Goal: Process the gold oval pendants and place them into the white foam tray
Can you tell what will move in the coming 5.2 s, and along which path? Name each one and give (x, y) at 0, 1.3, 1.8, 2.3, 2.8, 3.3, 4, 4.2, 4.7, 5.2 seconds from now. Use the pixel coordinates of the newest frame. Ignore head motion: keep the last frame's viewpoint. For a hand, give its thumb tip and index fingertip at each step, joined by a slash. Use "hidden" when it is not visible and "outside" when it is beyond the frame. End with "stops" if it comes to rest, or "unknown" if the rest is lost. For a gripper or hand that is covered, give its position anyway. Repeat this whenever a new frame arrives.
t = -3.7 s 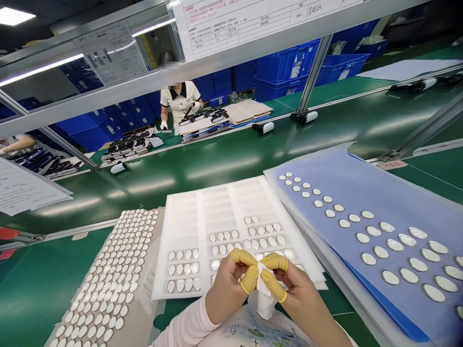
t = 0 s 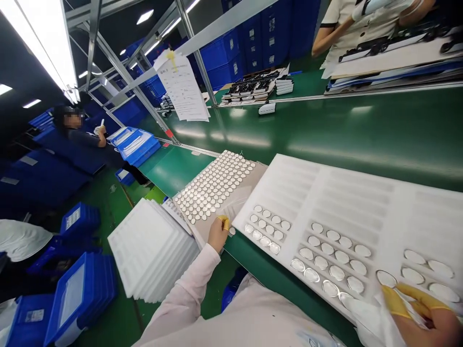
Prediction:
white wiping cloth: hidden hidden hidden (387, 336) outside outside outside outside outside outside
gold oval pendant: (231, 230) (199, 221) (199, 220) hidden hidden hidden hidden hidden hidden hidden
gold oval pendant: (386, 279) (386, 279) (386, 279) (386, 279) hidden hidden outside outside outside outside
left hand: (225, 222)/(228, 220) (201, 217)/(199, 216) (201, 217)/(198, 216) (212, 211)/(213, 208) (381, 289)/(397, 302) (361, 281)/(387, 295) outside outside outside outside

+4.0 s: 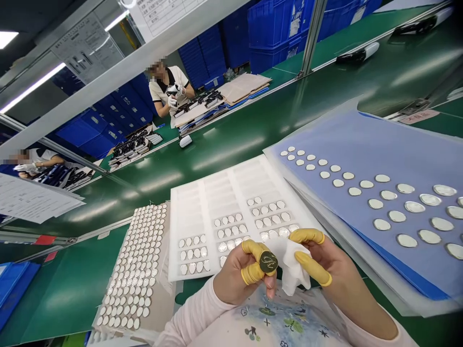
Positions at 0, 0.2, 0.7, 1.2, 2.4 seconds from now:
white wiping cloth: (293, 269) (290, 266) (274, 262) (278, 274) (277, 270)
gold oval pendant: (268, 262) (268, 263) (265, 264) (265, 263) (259, 256)
left hand: (264, 271)/(261, 268) (264, 272)/(261, 268) (262, 271)/(258, 270) (261, 272)/(260, 271) (255, 264)/(253, 263)
right hand: (293, 249)/(289, 241) (294, 248)/(294, 245) (263, 252)/(262, 252) (263, 243)/(267, 247) (280, 249)/(272, 249)

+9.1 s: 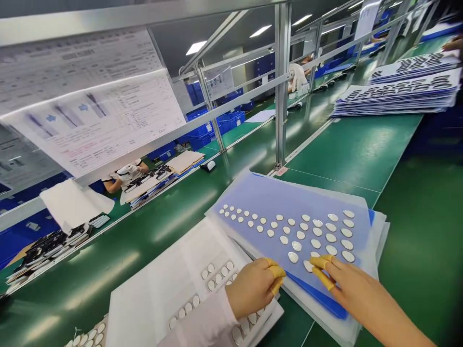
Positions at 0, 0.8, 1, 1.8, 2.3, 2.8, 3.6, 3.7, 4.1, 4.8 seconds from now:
gold oval pendant: (293, 256) hidden hidden (199, 300) (195, 298) (200, 304) (206, 304) (201, 306) (201, 305) (201, 302)
gold oval pendant: (308, 266) hidden hidden (214, 306) (211, 304) (214, 309) (216, 307) (213, 311) (214, 310) (215, 307)
left hand: (279, 277)/(286, 277) (293, 264)/(294, 268) (283, 268)/(287, 269) (207, 317)/(210, 313) (211, 317)/(202, 308) (209, 314)/(210, 314) (198, 302)/(207, 296) (197, 303)/(209, 324) (211, 322)/(213, 320) (212, 316)/(212, 289)
right hand: (318, 273)/(313, 269) (315, 267)/(314, 277) (311, 265)/(311, 276) (219, 308)/(216, 316) (219, 308)/(213, 320) (210, 302)/(219, 315) (218, 316)/(211, 303) (219, 318)/(207, 307) (220, 316)/(203, 313) (214, 313)/(211, 304)

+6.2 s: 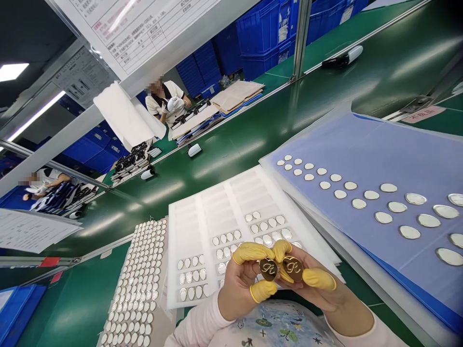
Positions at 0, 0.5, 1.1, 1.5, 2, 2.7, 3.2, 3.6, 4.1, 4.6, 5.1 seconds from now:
gold oval pendant: (268, 269) (268, 264) (267, 261) (260, 254) (248, 246) (249, 255) (254, 259) (256, 263) (258, 262) (258, 257) (270, 220)
gold oval pendant: (292, 267) (291, 264) (288, 260) (291, 252) (291, 236) hidden hidden hidden hidden hidden hidden
left hand: (275, 292)/(261, 257) (275, 286)/(262, 253) (275, 283)/(262, 251) (268, 271)/(255, 246) (250, 254)/(249, 240) (255, 269)/(245, 248) (266, 274)/(253, 262) (254, 257)/(255, 280) (256, 253)/(250, 265) (258, 255)/(249, 264) (246, 243)/(249, 249)
right hand: (305, 278)/(280, 263) (304, 273)/(278, 259) (298, 266)/(277, 257) (302, 260)/(282, 252) (292, 242)/(290, 233) (258, 242)/(256, 248) (258, 256)/(269, 268) (257, 259)/(272, 271) (259, 253)/(269, 268) (262, 248)/(269, 270) (274, 218)/(275, 224)

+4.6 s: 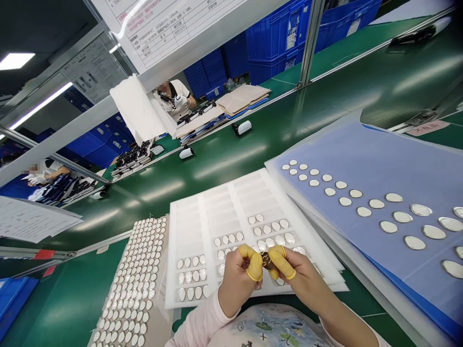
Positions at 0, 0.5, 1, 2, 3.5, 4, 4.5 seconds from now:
gold oval pendant: (266, 259) (275, 223) (265, 216) stops
left hand: (264, 257)/(254, 267) (249, 245)/(252, 251) (254, 253)/(258, 255) (258, 251)/(258, 254) (257, 253)/(258, 254) (255, 250)/(255, 251) (252, 248)/(255, 249)
right hand: (270, 251)/(275, 273) (278, 222)/(279, 228) (267, 217)/(270, 217) (264, 247)/(264, 242) (263, 239)/(264, 252) (260, 240)/(259, 249) (261, 240)/(258, 249)

